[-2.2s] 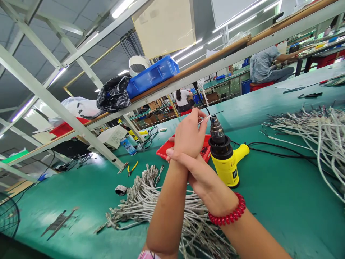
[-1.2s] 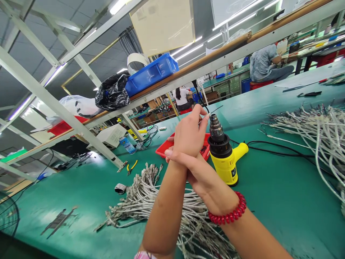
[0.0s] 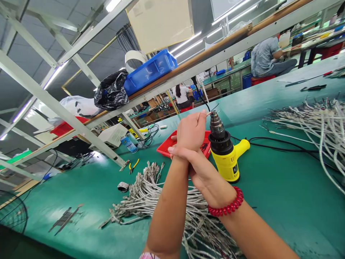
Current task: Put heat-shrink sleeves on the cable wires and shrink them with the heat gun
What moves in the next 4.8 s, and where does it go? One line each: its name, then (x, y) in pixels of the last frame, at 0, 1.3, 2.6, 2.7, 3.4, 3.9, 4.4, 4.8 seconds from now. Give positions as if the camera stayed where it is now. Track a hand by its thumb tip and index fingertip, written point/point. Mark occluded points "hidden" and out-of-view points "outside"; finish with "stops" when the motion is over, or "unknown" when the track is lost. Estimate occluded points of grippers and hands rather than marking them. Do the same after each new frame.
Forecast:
gray cable with sleeved wire ends: (209, 114) (200, 120) (197, 122) (197, 123) (202, 119) (207, 114) (204, 116) (198, 121)
left hand: (205, 109)/(201, 128) (196, 116)/(191, 135) (199, 124)/(199, 129) (198, 124)/(199, 130) (206, 118)/(204, 127) (210, 114)/(208, 123) (206, 116)/(204, 126) (202, 121)/(196, 137)
right hand: (168, 148)/(173, 137) (156, 161)/(161, 150) (151, 169)/(157, 151) (152, 168)/(157, 151) (163, 157)/(166, 142) (168, 152)/(169, 138) (163, 158)/(165, 141) (149, 171)/(156, 153)

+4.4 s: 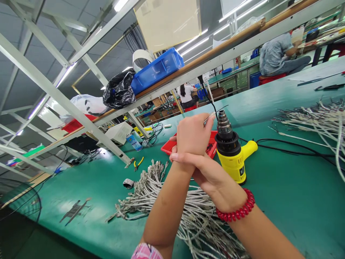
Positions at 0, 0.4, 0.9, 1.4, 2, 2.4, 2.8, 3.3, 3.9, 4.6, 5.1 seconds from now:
gray cable with sleeved wire ends: (211, 116) (206, 121) (217, 116) (218, 112) (207, 121) (208, 119) (207, 112) (207, 117) (211, 116) (211, 115) (207, 118)
left hand: (214, 116)/(211, 126) (210, 120)/(204, 137) (216, 113)/(208, 133) (217, 108)/(209, 130) (207, 120)/(194, 140) (212, 119)/(200, 135) (206, 112)/(204, 127) (208, 120)/(210, 127) (210, 119)/(210, 124) (208, 119)/(206, 125) (204, 122)/(202, 129)
right hand: (171, 156)/(172, 140) (158, 170)/(163, 151) (168, 154)/(176, 136) (172, 150)/(179, 134) (156, 169)/(164, 145) (167, 158)/(171, 142) (173, 153)/(175, 140) (170, 153)/(174, 144) (172, 153)/(175, 142) (169, 158)/(171, 143) (163, 165)/(165, 148)

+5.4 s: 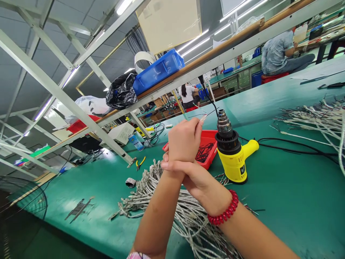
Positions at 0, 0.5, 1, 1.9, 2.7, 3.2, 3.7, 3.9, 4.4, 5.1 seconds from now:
gray cable with sleeved wire ends: (204, 117) (206, 117) (205, 119) (213, 114) (201, 121) (207, 117) (206, 119) (208, 116) (213, 112) (195, 126)
left hand: (201, 123)/(199, 129) (203, 123)/(202, 129) (203, 124)/(202, 132) (212, 118)/(209, 125) (199, 125)/(198, 133) (205, 122)/(203, 130) (204, 123)/(204, 129) (206, 121)/(206, 129) (211, 116)/(207, 123) unknown
right hand: (161, 165)/(166, 150) (162, 167)/(167, 153) (160, 166)/(168, 155) (173, 156)/(178, 147) (160, 170)/(166, 160) (165, 162)/(170, 152) (162, 167)/(168, 156) (166, 165)/(170, 150) (177, 158)/(178, 144) (172, 161)/(173, 148)

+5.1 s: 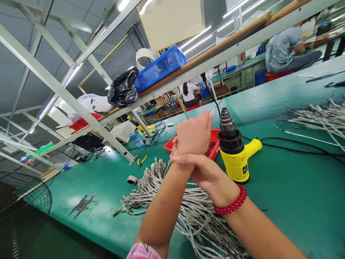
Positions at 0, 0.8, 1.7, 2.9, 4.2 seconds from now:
gray cable with sleeved wire ends: (197, 124) (169, 145) (165, 160) (164, 168) (170, 166)
right hand: (173, 159)/(174, 146) (173, 149)/(178, 130) (168, 160)/(168, 164) (161, 172)/(164, 168) (166, 158)/(163, 167)

